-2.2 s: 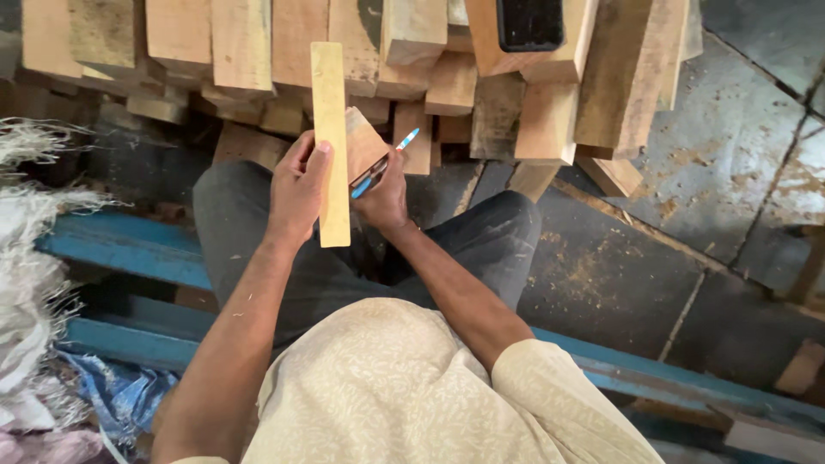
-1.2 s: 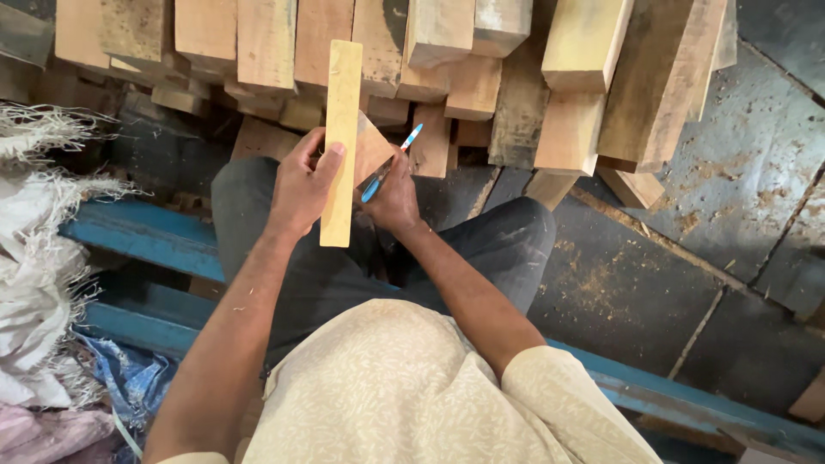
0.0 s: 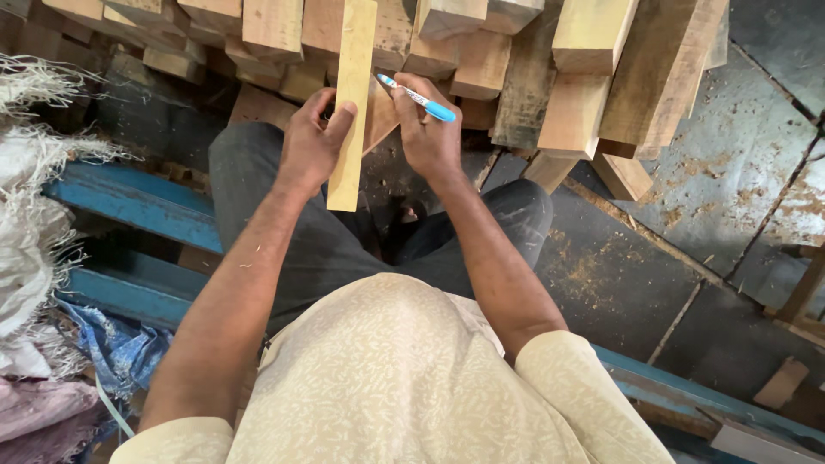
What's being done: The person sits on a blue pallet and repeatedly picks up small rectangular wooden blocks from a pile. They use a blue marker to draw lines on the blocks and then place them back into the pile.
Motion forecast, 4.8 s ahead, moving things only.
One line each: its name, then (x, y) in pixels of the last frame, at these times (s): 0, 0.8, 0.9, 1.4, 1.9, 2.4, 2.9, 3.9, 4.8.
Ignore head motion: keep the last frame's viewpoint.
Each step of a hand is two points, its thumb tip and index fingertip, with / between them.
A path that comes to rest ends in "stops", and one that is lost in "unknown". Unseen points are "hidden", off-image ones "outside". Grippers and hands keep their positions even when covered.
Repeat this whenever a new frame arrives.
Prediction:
yellow wooden straightedge: (352, 103) (352, 103) (352, 106) (351, 114) (330, 112) (227, 237) (276, 195) (339, 126) (357, 100)
blue marker: (418, 98) (398, 193) (405, 193) outside outside (540, 315) (555, 380) (393, 139) (406, 124)
black smartphone: outside outside outside outside outside (539, 282) (560, 348) hidden (578, 324)
rectangular wooden block: (379, 116) (382, 113) (382, 117) (379, 120) (366, 129) (311, 180) (335, 163) (364, 144) (385, 116)
left hand: (352, 106)/(350, 97) (352, 107)/(351, 97) (352, 109)/(350, 100) (346, 118)/(345, 104) (327, 121)/(330, 116) (282, 180)/(276, 170) (286, 151)/(278, 138) (327, 115)/(337, 102) (357, 109)/(356, 91)
right hand: (396, 89)/(398, 77) (379, 182)/(378, 178) (385, 188)/(381, 184) outside outside (505, 306)/(533, 305) (527, 357)/(555, 366) (380, 175)/(372, 97) (370, 152)/(401, 105)

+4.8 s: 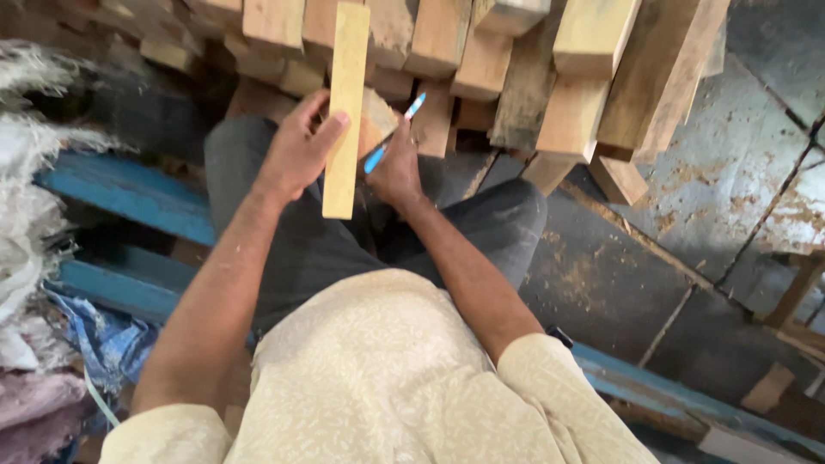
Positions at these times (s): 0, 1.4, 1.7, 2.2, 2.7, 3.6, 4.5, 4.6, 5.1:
yellow wooden straightedge: (346, 110) (347, 169) (348, 171) (349, 143) (349, 112) (350, 114) (347, 126) (316, 109) (217, 123)
blue marker: (394, 133) (394, 179) (394, 179) (423, 168) (413, 114) (390, 207) (395, 141) (387, 127) (375, 50)
rectangular wooden block: (374, 125) (372, 160) (374, 160) (378, 141) (378, 121) (377, 125) (376, 126) (357, 109) outside
left hand: (345, 118)/(345, 100) (348, 183)/(337, 158) (349, 184)/(338, 160) (350, 154)/(343, 133) (352, 116)/(354, 101) (351, 120)/(352, 106) (340, 123)/(346, 111) (308, 114)/(319, 100) (202, 124)/(222, 109)
right hand: (359, 159)/(391, 114) (356, 192)/(387, 151) (356, 192)/(386, 151) (400, 173)/(409, 145) (393, 106)/(392, 94) (376, 196)/(372, 192) (343, 157)/(384, 114) (342, 153)/(380, 108) outside

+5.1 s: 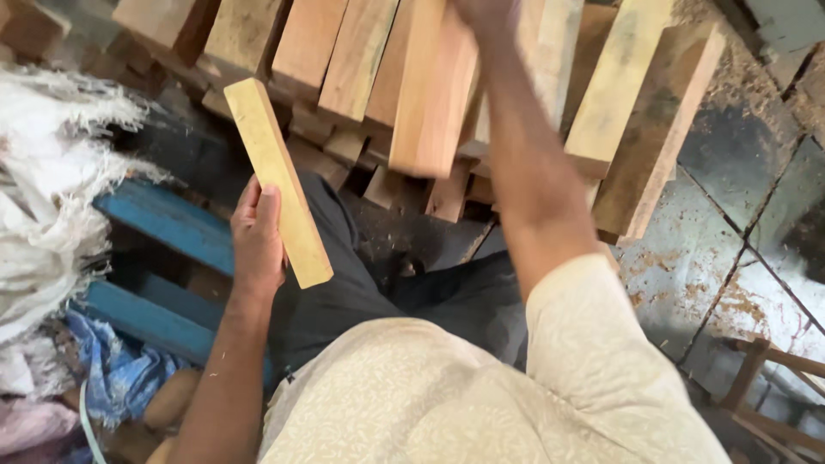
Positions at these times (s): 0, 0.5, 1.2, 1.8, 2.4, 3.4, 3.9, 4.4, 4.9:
yellow wooden straightedge: (278, 183) (267, 182) (286, 203) (274, 199) (273, 194) (323, 186) (392, 191) (389, 186) (391, 184)
blue marker: (408, 133) (407, 64) (390, 74) (435, 22) (363, 96) (432, 204) (424, 216) (466, 205) (442, 179)
rectangular wooden block: (436, 84) (415, 57) (444, 98) stops
rectangular wooden block: hidden hidden hidden (314, 14) (371, 34) (401, 184) (406, 197) stops
left hand: (268, 183)/(283, 170) (256, 184)/(271, 170) (272, 199)/(285, 187) (260, 198)/(277, 186) (259, 192)/(278, 180) (319, 192)/(330, 176) (392, 191)/(399, 185) (391, 188)/(395, 180) (393, 185)/(396, 177)
right hand: (430, 33)/(453, 9) (417, 90)/(397, 58) (363, 61)/(366, 69) (388, 48)/outside (430, 111)/(373, 106) (376, 209)/(423, 184) (372, 221)/(419, 196) (452, 200)/(451, 180) (426, 171)/(423, 160)

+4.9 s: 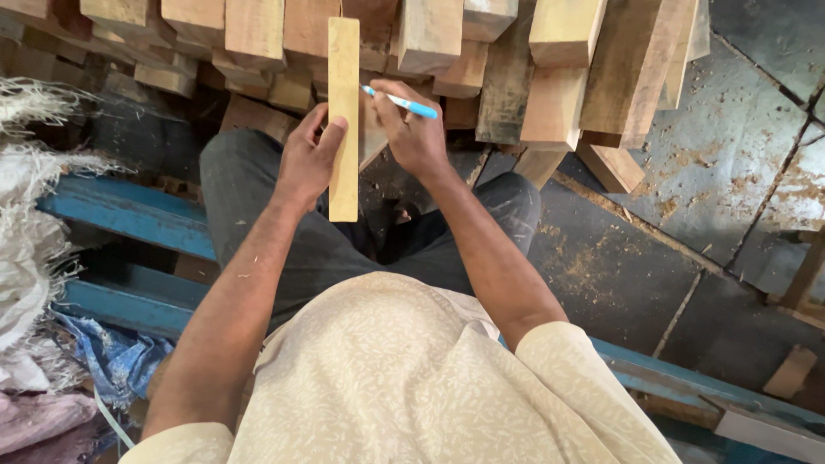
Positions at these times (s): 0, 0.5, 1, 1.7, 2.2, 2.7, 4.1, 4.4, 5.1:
yellow wooden straightedge: (343, 119) (348, 115) (331, 122) (324, 124) (335, 118) (340, 119) (349, 114) (249, 96) (167, 124)
blue marker: (401, 102) (399, 101) (411, 107) (383, 145) (424, 130) (402, 100) (404, 170) (338, 215) (373, 128)
rectangular wooden block: (370, 131) (372, 135) (364, 125) (359, 126) (364, 125) (368, 129) (376, 123) (345, 112) (367, 145)
left hand: (344, 118)/(350, 110) (347, 117)/(353, 109) (324, 119)/(336, 110) (318, 122)/(331, 112) (332, 118)/(340, 108) (340, 118)/(345, 107) (345, 116)/(345, 103) (240, 100)/(257, 93) (150, 124)/(171, 110)
right hand: (378, 96)/(375, 85) (378, 97)/(374, 88) (398, 156)/(391, 95) (343, 154)/(391, 120) (401, 126)/(403, 104) (380, 96)/(377, 87) (376, 171)/(378, 172) (339, 219)/(335, 209) (375, 165)/(373, 112)

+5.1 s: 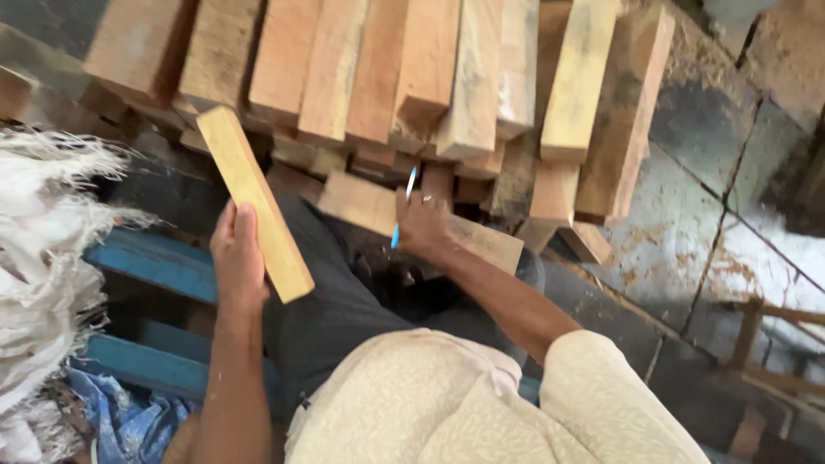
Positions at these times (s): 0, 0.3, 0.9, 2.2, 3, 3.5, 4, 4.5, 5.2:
yellow wooden straightedge: (255, 204) (295, 191) (371, 204) (381, 198) (381, 193) (379, 204) (372, 215) (370, 198) (376, 195)
blue marker: (404, 206) (450, 198) (398, 219) (429, 185) (429, 250) (425, 156) (406, 206) (411, 214) (410, 213)
rectangular wooden block: (419, 226) (432, 181) (406, 205) (427, 212) (428, 207) (425, 214) (411, 227) (416, 203) (420, 203)
left hand: (244, 204)/(258, 192) (283, 188)/(296, 173) (368, 204)/(376, 197) (382, 199)/(383, 187) (383, 197)/(382, 187) (380, 207)/(379, 196) (368, 215)/(372, 200) (368, 199)/(375, 190) (378, 193)/(379, 182)
right hand: (403, 238)/(405, 193) (409, 220)/(443, 178) (361, 234)/(401, 204) (410, 179)/(408, 174) (406, 247)/(406, 243) (403, 157)/(401, 149) (397, 247)/(388, 187) (368, 228)/(414, 193) (385, 229)/(413, 192)

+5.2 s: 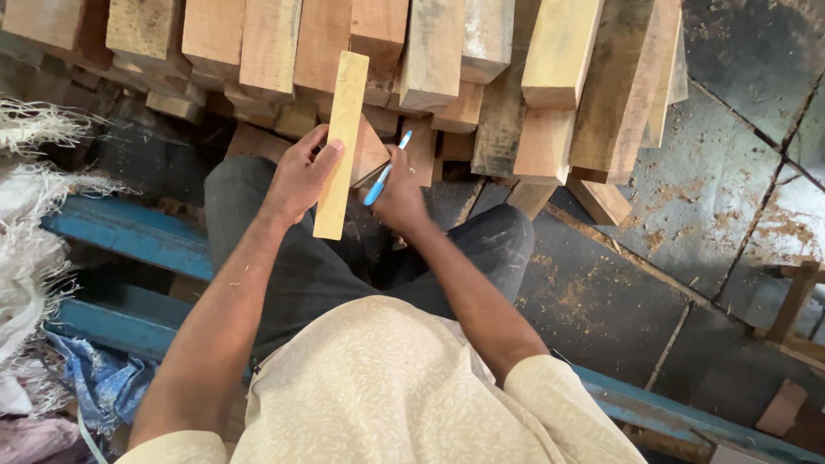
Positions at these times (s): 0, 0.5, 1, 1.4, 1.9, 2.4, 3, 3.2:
yellow wooden straightedge: (340, 146) (348, 144) (347, 141) (351, 141) (352, 138) (225, 157) (181, 137) (174, 85)
blue marker: (388, 168) (413, 131) (405, 134) (395, 206) (401, 174) (390, 167) (528, 6) hidden
rectangular wooden block: (367, 150) (374, 152) (371, 154) (377, 152) (380, 143) (369, 146) (394, 73) (375, 70)
left hand: (340, 143)/(346, 132) (347, 143)/(351, 131) (347, 139)/(352, 128) (350, 143)/(350, 130) (350, 138)/(351, 124) (216, 158)/(230, 140) (167, 146)/(195, 129) (155, 119)/(192, 88)
right hand: (361, 185)/(391, 144) (392, 125)/(391, 115) (384, 123)/(384, 113) (373, 201)/(372, 198) (379, 168)/(379, 167) (339, 177)/(394, 145) outside outside

